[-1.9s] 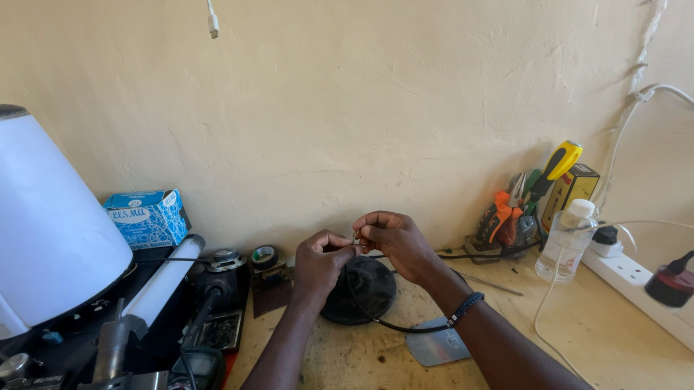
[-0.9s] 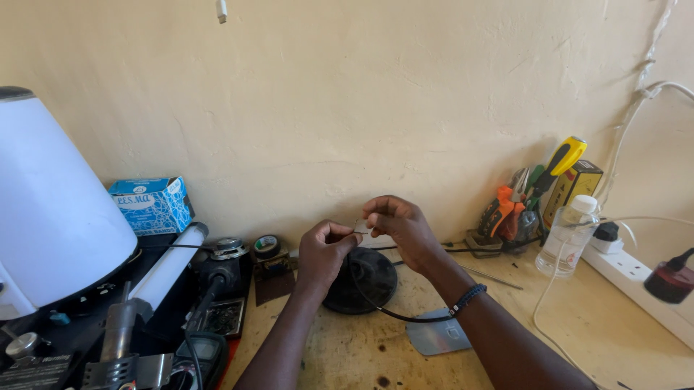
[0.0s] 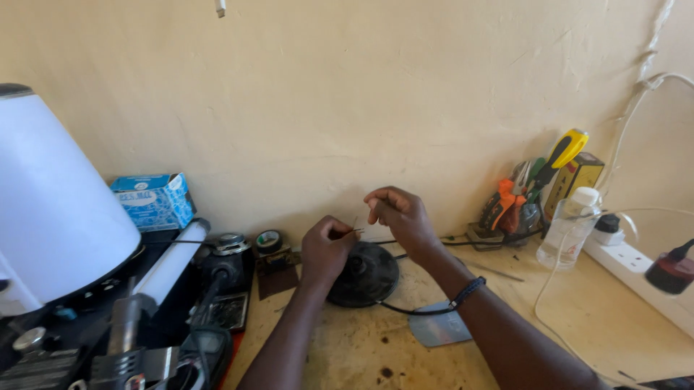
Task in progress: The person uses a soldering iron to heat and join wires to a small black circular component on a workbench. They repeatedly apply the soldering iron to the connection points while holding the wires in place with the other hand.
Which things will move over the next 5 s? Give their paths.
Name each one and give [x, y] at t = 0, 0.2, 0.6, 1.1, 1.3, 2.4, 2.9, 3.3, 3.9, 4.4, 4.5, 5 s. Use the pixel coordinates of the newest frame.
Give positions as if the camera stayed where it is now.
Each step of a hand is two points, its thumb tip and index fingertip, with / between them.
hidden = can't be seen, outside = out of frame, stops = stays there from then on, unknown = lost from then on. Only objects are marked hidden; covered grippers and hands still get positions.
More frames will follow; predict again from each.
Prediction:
black soldering iron: [210, 292] [210, 292] [200, 295] [388, 183] [398, 204] [388, 217] stops
black power cord with stripped wire ends: [390, 308] [395, 313] [384, 306] [384, 302] [382, 304] [379, 304] [378, 304] [378, 304] [380, 299] stops
left hand: [355, 230]/[350, 232] [359, 232]/[356, 229] [359, 237]/[353, 232] [350, 227]/[355, 229] [346, 225]/[353, 231] [341, 227]/[346, 227] [341, 226]/[347, 226] [341, 227]/[347, 226] [338, 224]/[346, 225] stops
right hand: [372, 201]/[365, 201] [288, 253]/[284, 247] [208, 303]/[194, 296] [392, 181]/[382, 179] [405, 204]/[395, 202] [380, 224]/[382, 215] stops

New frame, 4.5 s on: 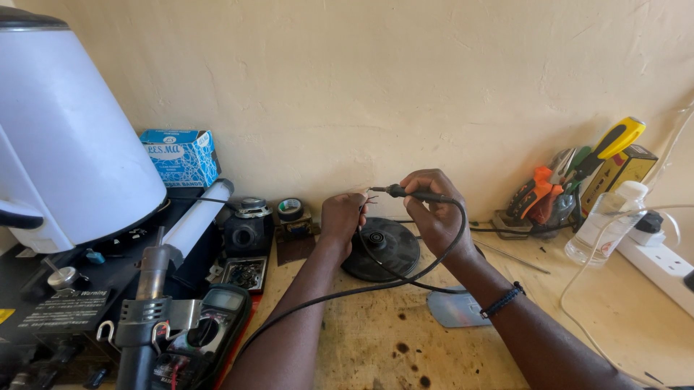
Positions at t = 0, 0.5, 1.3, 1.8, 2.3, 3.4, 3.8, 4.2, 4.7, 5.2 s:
black soldering iron: [413, 194] [412, 193] [400, 203] [400, 202] [406, 200] [405, 199] [404, 198] [400, 202] [404, 199] [408, 197]
right hand: [408, 197]/[407, 190] [407, 196]/[407, 190] [397, 207]/[391, 206] [398, 207]/[391, 207] [402, 204]/[396, 202] [400, 202]/[396, 200] [400, 203]/[395, 199] [397, 207]/[393, 205] [400, 203]/[395, 201] [403, 200]/[400, 197]

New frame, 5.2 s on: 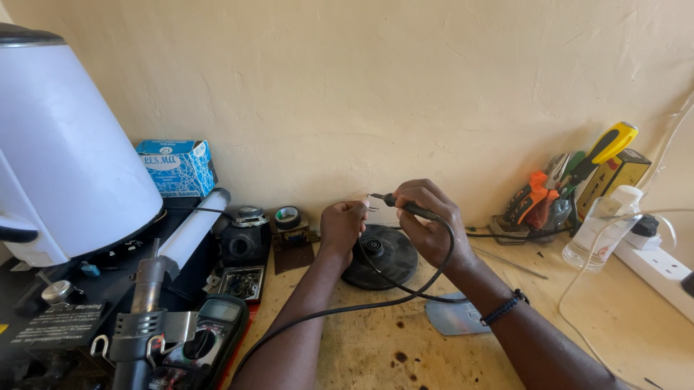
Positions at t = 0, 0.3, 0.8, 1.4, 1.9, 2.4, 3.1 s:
black power cord with stripped wire ends: [394, 283] [392, 282] [387, 285] [379, 279] stops
left hand: [363, 204]/[370, 214] [362, 202]/[368, 214] [357, 201]/[368, 205] [351, 200]/[359, 201] stops

